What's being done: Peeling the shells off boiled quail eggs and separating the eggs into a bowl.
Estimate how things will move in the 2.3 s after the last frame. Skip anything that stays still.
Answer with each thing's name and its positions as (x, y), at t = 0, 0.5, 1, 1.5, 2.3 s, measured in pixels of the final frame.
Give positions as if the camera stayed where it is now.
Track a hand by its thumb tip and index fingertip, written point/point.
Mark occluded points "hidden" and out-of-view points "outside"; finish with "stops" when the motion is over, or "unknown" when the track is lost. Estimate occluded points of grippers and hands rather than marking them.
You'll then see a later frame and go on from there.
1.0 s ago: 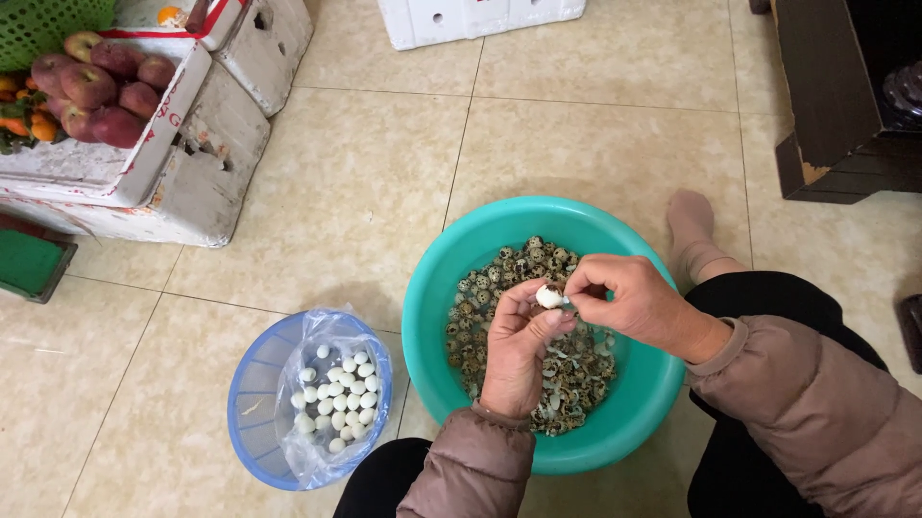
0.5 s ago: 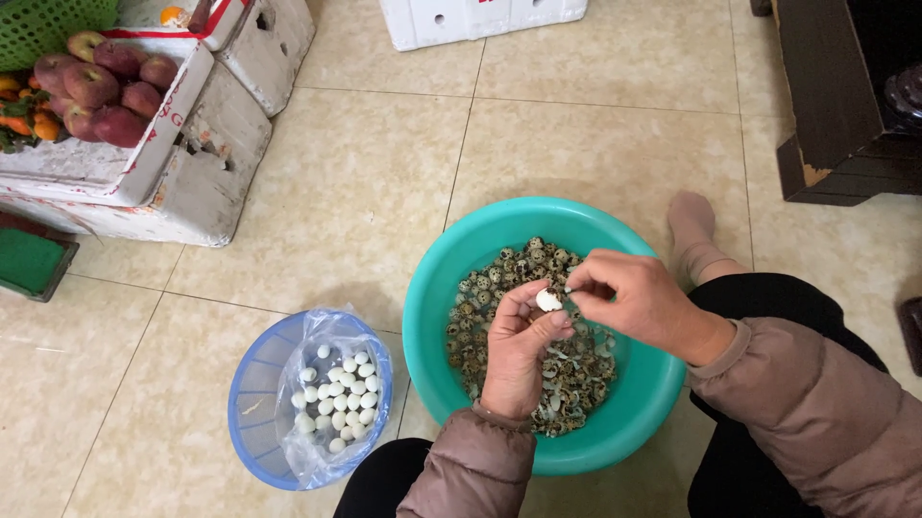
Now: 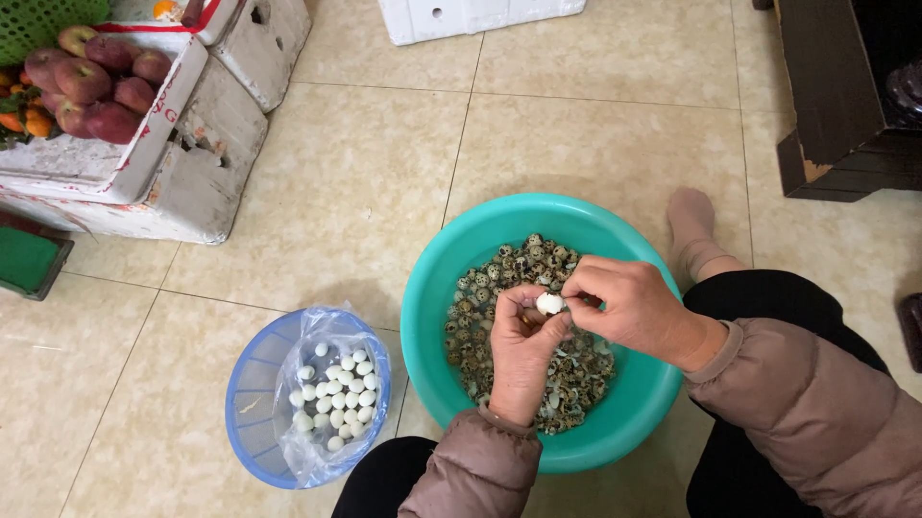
partly peeled quail egg: (550, 304) (555, 301) (564, 302) (557, 301) (517, 291)
left hand: (569, 314)/(544, 294) (569, 312)/(550, 287) (567, 318)/(560, 284) (556, 314)/(552, 283) (518, 293)/(507, 272)
right hand: (573, 290)/(581, 307) (583, 277)/(600, 299) (589, 276)/(613, 286) (585, 276)/(615, 288) (596, 312)/(603, 314)

